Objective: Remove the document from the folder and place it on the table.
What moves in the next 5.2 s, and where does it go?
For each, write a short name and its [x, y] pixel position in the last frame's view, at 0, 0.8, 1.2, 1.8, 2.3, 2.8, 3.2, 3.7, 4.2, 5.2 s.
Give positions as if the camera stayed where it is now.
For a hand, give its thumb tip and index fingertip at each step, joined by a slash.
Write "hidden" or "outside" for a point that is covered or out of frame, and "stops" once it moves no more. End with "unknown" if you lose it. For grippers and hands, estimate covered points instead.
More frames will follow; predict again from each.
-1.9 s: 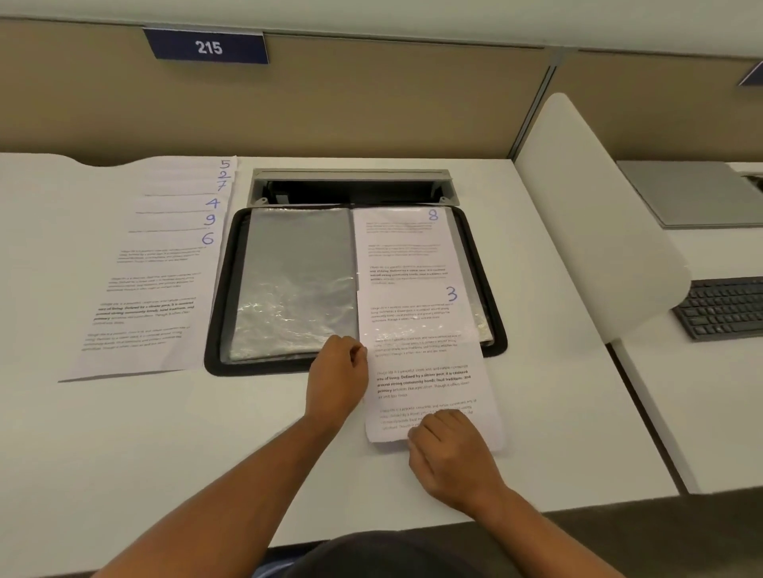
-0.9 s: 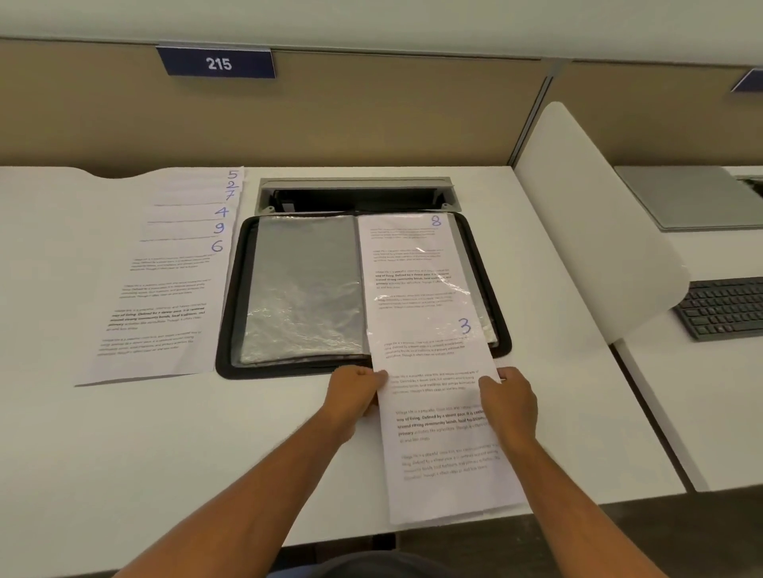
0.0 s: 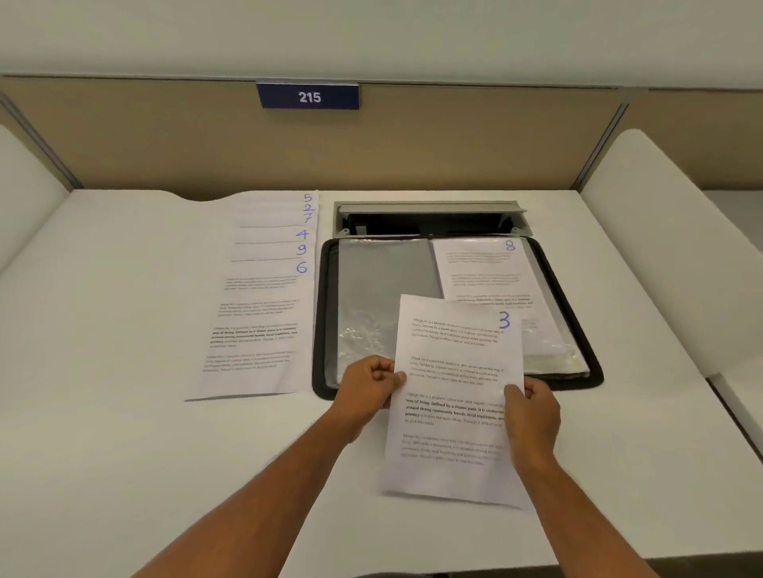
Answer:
printed sheet numbered 3: [457, 398] [259, 346] [255, 349] [253, 348] [259, 349] [249, 349] stops
clear plastic sleeve: [501, 298] [501, 298] [501, 298] [501, 298] [501, 298] [501, 298] [499, 303] [469, 286] [383, 302] [388, 308]
left hand: [401, 374]/[398, 376] [199, 328]/[203, 331] [196, 336]/[202, 345] [196, 332]/[197, 330] [228, 333]/[223, 321] [367, 337]/[370, 326] [395, 349]/[396, 357] [400, 315]/[398, 328] [364, 339]/[355, 318] [483, 356]/[477, 340]
right hand: [506, 391]/[504, 389] [309, 328]/[310, 330] [301, 334]/[303, 335] [300, 332]/[305, 331] [320, 324]/[322, 326] [450, 349]/[476, 337] [512, 360]/[545, 354] [455, 323]/[465, 301] [441, 340]/[438, 329] [540, 337]/[577, 316]

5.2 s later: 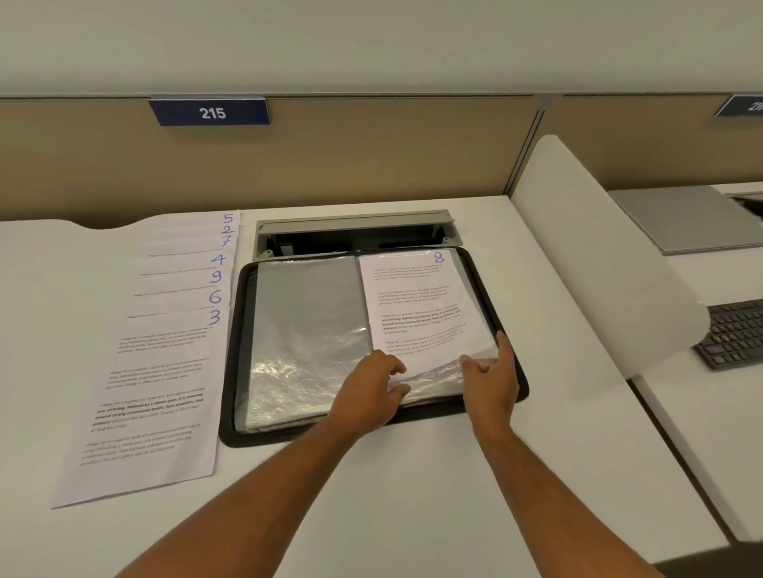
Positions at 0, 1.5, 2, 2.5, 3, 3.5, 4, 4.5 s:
printed sheet numbered 8: [421, 311] [428, 340] [446, 409] [443, 414] [447, 435] [467, 493] [438, 488] [285, 442]
left hand: [408, 384]/[402, 366] [395, 400]/[392, 403] [396, 412]/[393, 417] [402, 428]/[386, 408] [397, 411]/[384, 409] [416, 434]/[404, 455] [383, 464]/[364, 456] [216, 409]/[201, 394]
right hand: [465, 358]/[501, 334] [422, 411]/[426, 412] [446, 498]/[442, 498] [499, 398]/[508, 382] [502, 412]/[498, 402] [525, 458]/[522, 474] [502, 461]/[491, 474] [346, 425]/[339, 419]

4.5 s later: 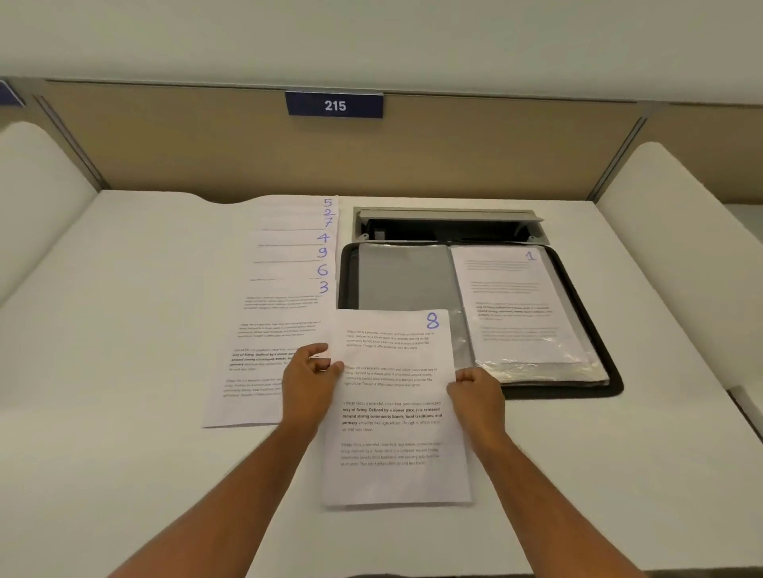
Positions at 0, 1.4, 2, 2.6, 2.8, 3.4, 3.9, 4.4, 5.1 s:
printed sheet numbered 8: [393, 400] [278, 369] stops
clear plastic sleeve: [523, 310] [523, 310] [523, 310] [523, 312] [524, 311] [410, 294] [413, 310] stops
left hand: [340, 362]/[328, 348] [225, 338]/[226, 340] [235, 338]/[228, 330] [412, 343]/[413, 334] [431, 342]/[429, 336] [411, 317]/[388, 292] [368, 328]/[357, 308] [474, 352]/[476, 346] [531, 345]/[528, 347]
right hand: [453, 391]/[448, 385] [337, 349]/[336, 353] [348, 342]/[348, 349] [527, 365]/[577, 370] [528, 367]/[538, 355] [432, 358]/[423, 334] [531, 372]/[567, 366] [542, 348]/[555, 327] [587, 335]/[600, 330]

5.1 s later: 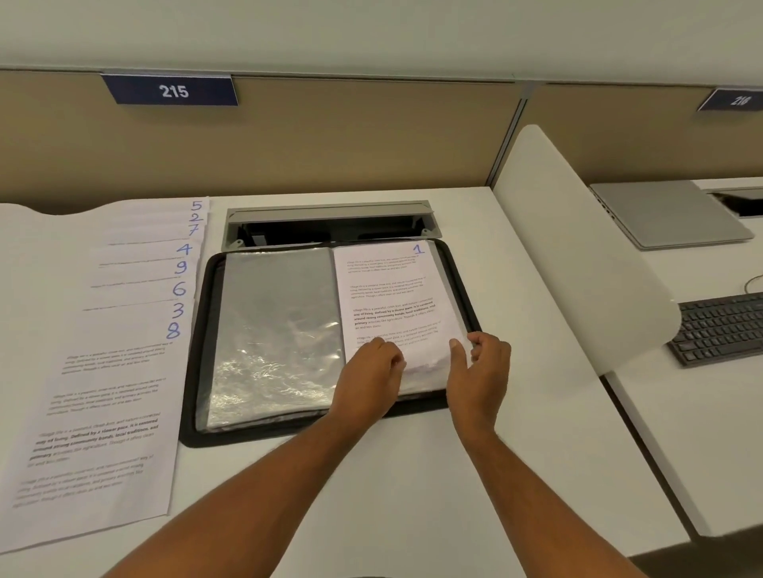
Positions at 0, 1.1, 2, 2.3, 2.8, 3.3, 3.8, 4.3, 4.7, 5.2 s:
printed sheet numbered 1: [397, 305] [396, 308] [416, 403] [419, 432] [421, 429] [439, 499] [405, 477] [211, 442] [102, 458] [93, 458]
left hand: [400, 359]/[398, 361] [389, 360]/[387, 363] [357, 396]/[357, 407] [355, 407]/[357, 416] [360, 413]/[354, 415] [377, 433]/[370, 442] [352, 452]/[351, 434] [142, 394]/[149, 400] [22, 418]/[35, 420] [18, 416]/[27, 418]
right hand: [455, 343]/[469, 336] [389, 393]/[386, 363] [417, 489]/[417, 493] [418, 518]/[419, 510] [475, 399]/[478, 387] [499, 446]/[497, 462] [471, 441]/[467, 451] [287, 402]/[281, 397] [179, 408]/[178, 411] [168, 415]/[175, 414]

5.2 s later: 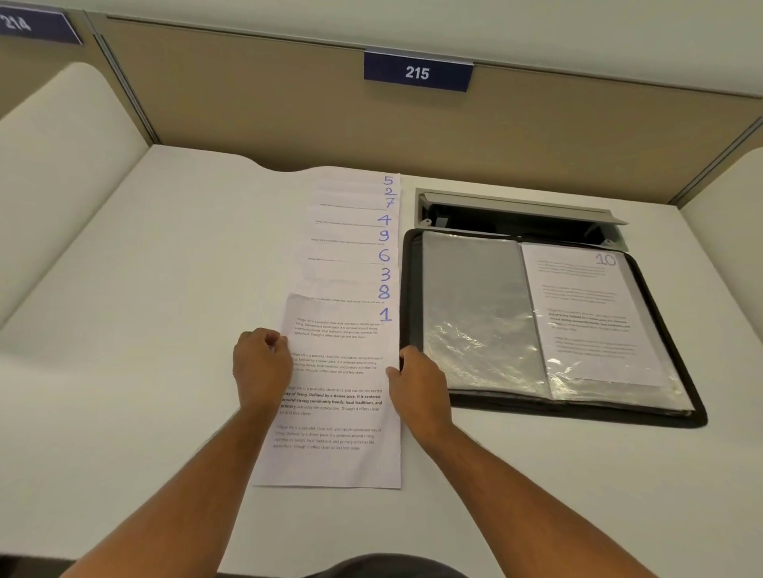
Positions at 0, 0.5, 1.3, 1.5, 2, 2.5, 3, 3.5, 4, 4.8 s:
printed sheet numbered 10: [588, 309] [588, 309] [588, 309] [588, 309] [588, 309] [588, 309] [588, 309] [590, 311] [603, 310] [604, 310]
clear plastic sleeve: [600, 321] [600, 321] [600, 321] [600, 321] [600, 321] [530, 285] [474, 308] [483, 310] stops
left hand: [278, 338]/[281, 340] [277, 336]/[276, 332] [423, 348]/[426, 340] [455, 359]/[469, 353] [462, 355]/[452, 341] [472, 313]/[476, 324] [445, 348]/[425, 321] [484, 339]/[489, 322] [615, 395]/[603, 369] [604, 362]/[602, 366]
right hand: [392, 365]/[397, 366] [389, 363]/[394, 366] [498, 370]/[504, 361] [570, 383]/[609, 376] [605, 388]/[619, 370] [513, 368]/[510, 335] [600, 379]/[646, 378] [611, 377]/[622, 363] [668, 365]/[704, 351] [582, 390]/[583, 357]

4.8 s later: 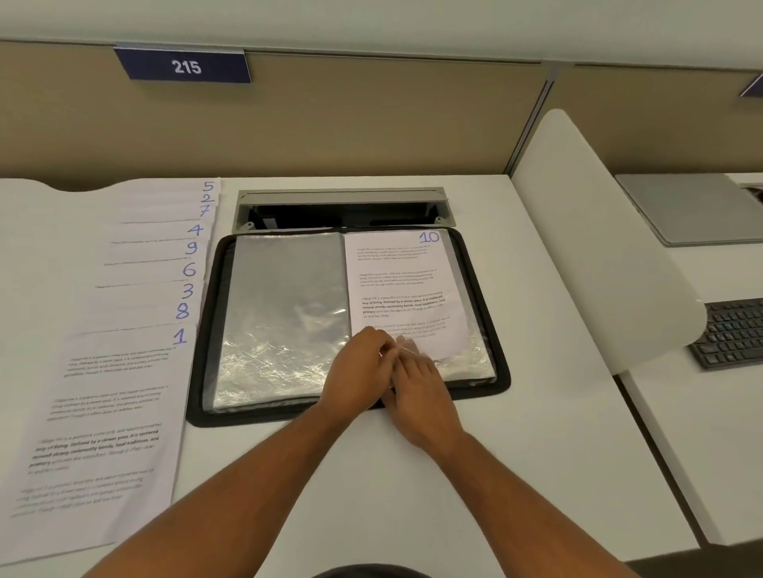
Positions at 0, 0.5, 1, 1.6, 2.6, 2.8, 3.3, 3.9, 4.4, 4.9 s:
printed sheet numbered 10: [403, 293] [411, 320] [420, 412] [418, 424] [440, 495] [424, 483] [290, 436] [132, 459] [124, 463] [124, 462]
left hand: [394, 348]/[393, 353] [363, 369]/[361, 374] [369, 385]/[367, 393] [346, 404]/[349, 416] [389, 458]/[373, 459] [370, 452]/[355, 450] [211, 395]/[214, 395] [25, 417]/[28, 425] [18, 429]/[17, 437] [19, 429]/[18, 432]
right hand: [381, 380]/[387, 345] [401, 397]/[400, 388] [409, 500]/[416, 505] [471, 395]/[483, 382] [495, 452]/[497, 442] [483, 454]/[488, 446] [346, 412]/[346, 399] [186, 414]/[178, 405] [170, 422]/[175, 407] [171, 422]/[179, 405]

